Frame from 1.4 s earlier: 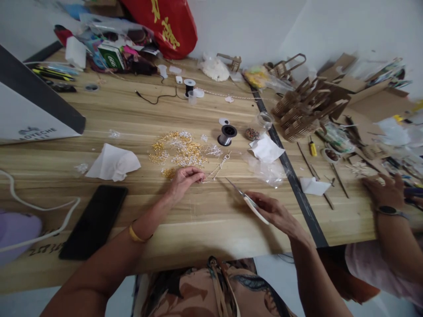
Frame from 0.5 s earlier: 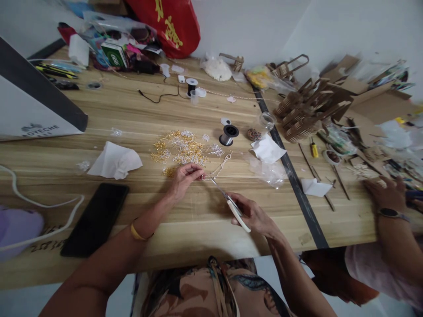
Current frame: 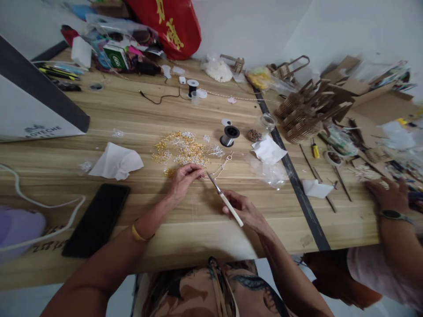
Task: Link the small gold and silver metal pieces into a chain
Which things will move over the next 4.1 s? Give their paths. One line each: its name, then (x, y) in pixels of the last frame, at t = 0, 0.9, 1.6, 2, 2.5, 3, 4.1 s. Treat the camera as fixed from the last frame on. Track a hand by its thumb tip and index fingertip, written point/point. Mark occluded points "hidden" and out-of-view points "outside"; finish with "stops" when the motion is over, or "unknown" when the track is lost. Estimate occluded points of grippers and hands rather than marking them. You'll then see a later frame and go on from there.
white-handled scissors: (224, 198) (217, 191) (218, 193) (216, 189) (217, 190) (240, 195) (247, 205)
left hand: (203, 171)/(202, 170) (204, 173)/(204, 172) (204, 173)/(203, 172) (207, 177)/(206, 175) (207, 176)/(205, 177) (207, 174)/(204, 173) (207, 177)/(208, 179)
right hand: (220, 209)/(218, 199) (214, 196)/(211, 193) (217, 201)/(216, 190) (218, 198)/(215, 184) (217, 198)/(214, 187) (243, 202)/(239, 190) (230, 161)/(228, 161)

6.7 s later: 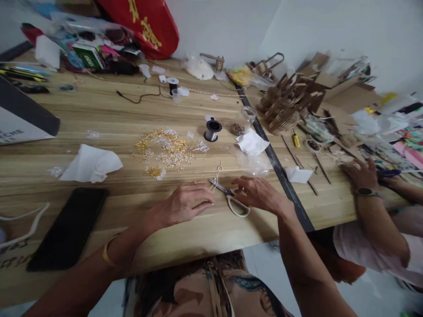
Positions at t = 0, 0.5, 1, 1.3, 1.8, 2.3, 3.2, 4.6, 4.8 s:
white-handled scissors: (231, 195) (218, 211) (208, 214) stops
gold and silver beaded chain: (216, 179) (216, 183) (216, 185) (219, 195) (226, 198) (240, 186) (251, 141) (242, 133) (240, 125)
left hand: (212, 204)/(215, 206) (213, 203)/(215, 204) (219, 213)/(221, 217) (225, 214)/(229, 215) (214, 173)/(217, 173) (227, 168)/(232, 171) (226, 168)/(230, 168) (238, 172)/(235, 158) (230, 173)/(227, 157)
right hand: (234, 194)/(233, 186) (222, 217)/(216, 208) (213, 219)/(210, 204) (225, 217)/(218, 221) (246, 210)/(237, 213) (262, 169)/(251, 175) (278, 100)/(267, 111) (266, 95)/(257, 106) (261, 85)/(252, 97)

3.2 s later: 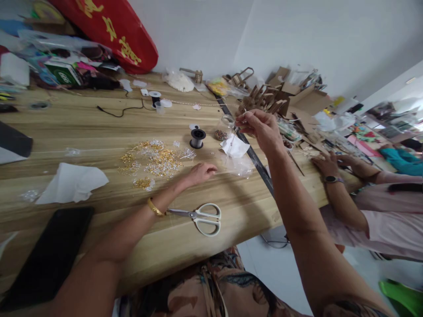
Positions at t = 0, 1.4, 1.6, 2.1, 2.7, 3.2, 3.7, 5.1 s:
gold and silver beaded chain: (231, 146) (223, 140) (220, 133) (216, 153) (217, 165) (217, 166) stops
left hand: (214, 172)/(218, 172) (225, 175)/(221, 162) (218, 176)/(214, 162) (209, 185)/(206, 168) (206, 187)/(205, 171) (206, 187)/(204, 171) unknown
right hand: (247, 112)/(241, 120) (238, 108)/(233, 117) (233, 99)/(228, 109) (221, 158)/(218, 162) (223, 192)/(215, 190) (221, 195)/(216, 193) (223, 192)/(219, 188) (224, 193)/(220, 191)

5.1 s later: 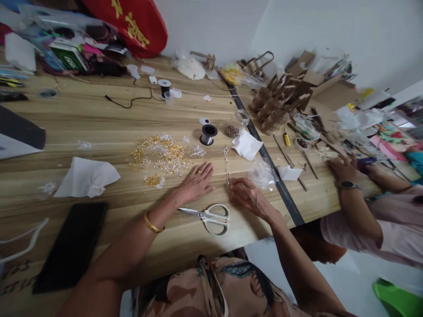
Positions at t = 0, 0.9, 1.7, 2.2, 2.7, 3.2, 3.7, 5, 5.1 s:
right hand: (234, 195)/(230, 193) (238, 190)/(233, 187) (222, 154)/(221, 147) (221, 147)/(220, 150) (216, 139)/(209, 121) (205, 134)/(201, 121) unknown

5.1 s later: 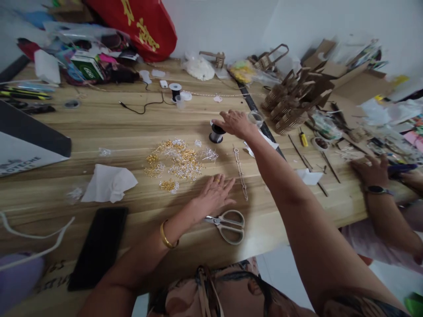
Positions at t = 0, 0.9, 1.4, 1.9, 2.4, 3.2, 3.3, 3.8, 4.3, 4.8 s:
left hand: (235, 203)/(233, 180) (227, 195)/(226, 181) (208, 182)/(211, 181) (205, 191)/(209, 186) (209, 190)/(210, 189) (204, 183)/(206, 184) (202, 181)/(204, 182) (199, 180)/(201, 180) (206, 191)/(208, 190) (205, 189)/(206, 192)
right hand: (214, 124)/(222, 118) (230, 172)/(224, 173) (221, 185)/(219, 185) (221, 185)/(220, 186) (219, 186)/(220, 187) (214, 190)/(214, 190) (213, 190)/(214, 190) (215, 188)/(214, 189) stops

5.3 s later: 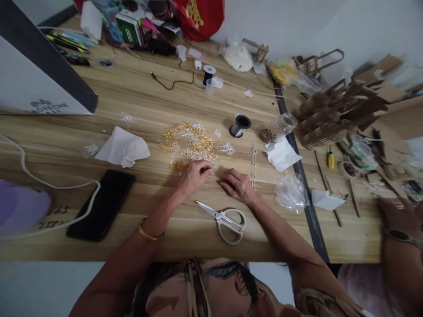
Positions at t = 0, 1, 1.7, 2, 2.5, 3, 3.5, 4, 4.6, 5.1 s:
left hand: (211, 170)/(213, 172) (213, 181)/(217, 179) (214, 179)/(213, 182) (217, 180)/(219, 180) (225, 198)/(230, 181) (212, 196)/(222, 185) (219, 182)/(224, 177) (218, 183)/(222, 182) (212, 182)/(210, 186) (211, 182)/(209, 184)
right hand: (222, 184)/(219, 179) (223, 182)/(222, 182) (248, 164)/(243, 155) (248, 173)/(239, 159) (243, 180)/(240, 166) (240, 193)/(235, 178) stops

